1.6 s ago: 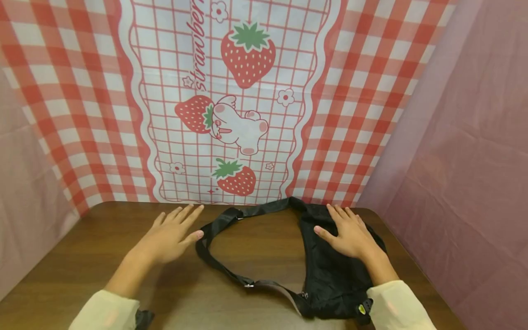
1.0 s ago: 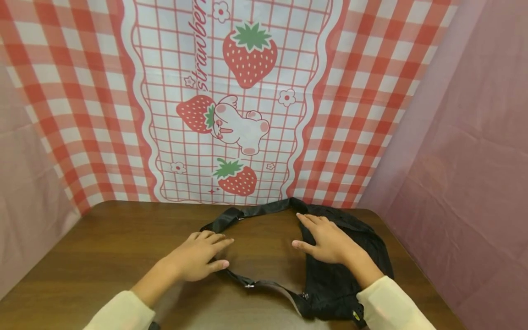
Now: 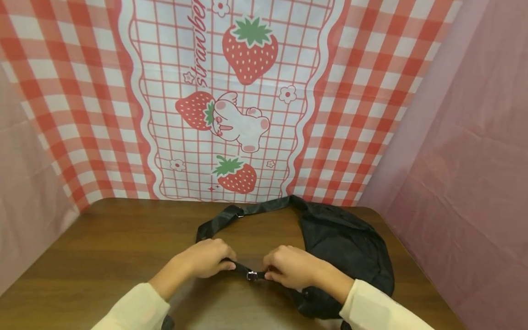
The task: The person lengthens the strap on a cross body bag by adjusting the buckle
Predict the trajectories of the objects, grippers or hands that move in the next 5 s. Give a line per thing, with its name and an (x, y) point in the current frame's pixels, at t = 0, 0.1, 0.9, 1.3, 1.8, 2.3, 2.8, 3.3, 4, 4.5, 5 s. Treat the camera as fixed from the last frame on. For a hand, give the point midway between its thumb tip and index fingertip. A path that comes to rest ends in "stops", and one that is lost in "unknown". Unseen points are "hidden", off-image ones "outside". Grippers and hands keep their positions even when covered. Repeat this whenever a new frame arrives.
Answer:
black crossbody bag with adjustable strap: (325, 251) (325, 251) (323, 271) (315, 268) (312, 263) (311, 260) stops
left hand: (240, 266) (240, 265) (266, 248) (266, 233) (263, 222) (263, 215) (268, 214) (262, 217) (263, 216) (262, 217) (259, 218)
right hand: (270, 274) (271, 273) (276, 245) (268, 233) (273, 220) stops

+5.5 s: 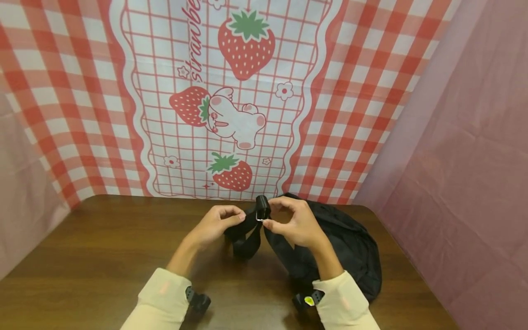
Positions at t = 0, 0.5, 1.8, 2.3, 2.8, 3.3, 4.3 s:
left hand: (251, 217) (253, 214) (262, 207) (262, 207) (262, 206) (257, 203) (255, 202)

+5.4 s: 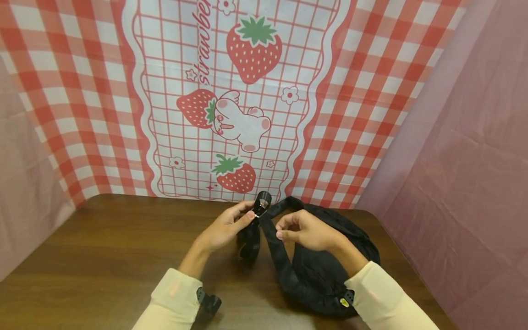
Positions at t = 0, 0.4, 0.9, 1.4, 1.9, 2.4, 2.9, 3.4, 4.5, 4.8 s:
left hand: (262, 207) (261, 207) (259, 206) (257, 204) (254, 202) (254, 202) (258, 207) (261, 210) (252, 215) (256, 213)
right hand: (282, 236) (283, 243) (287, 248) (291, 251) (295, 257) (294, 254) (273, 220) (264, 213) (264, 220) (261, 221)

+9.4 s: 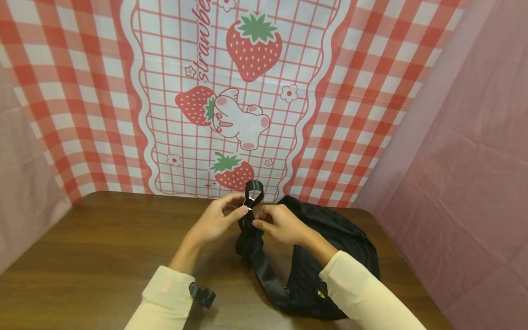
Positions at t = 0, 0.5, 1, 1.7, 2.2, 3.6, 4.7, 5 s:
right hand: (259, 223) (261, 230) (267, 245) (272, 251) (278, 260) (258, 214) (267, 204) (267, 204)

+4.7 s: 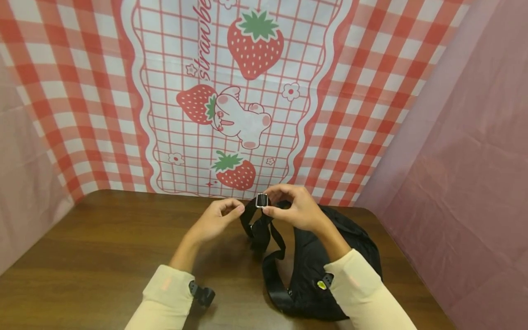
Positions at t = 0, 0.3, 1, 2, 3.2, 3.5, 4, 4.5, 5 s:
left hand: (251, 209) (249, 210) (249, 207) (253, 203) (254, 205) (253, 206) (254, 198) stops

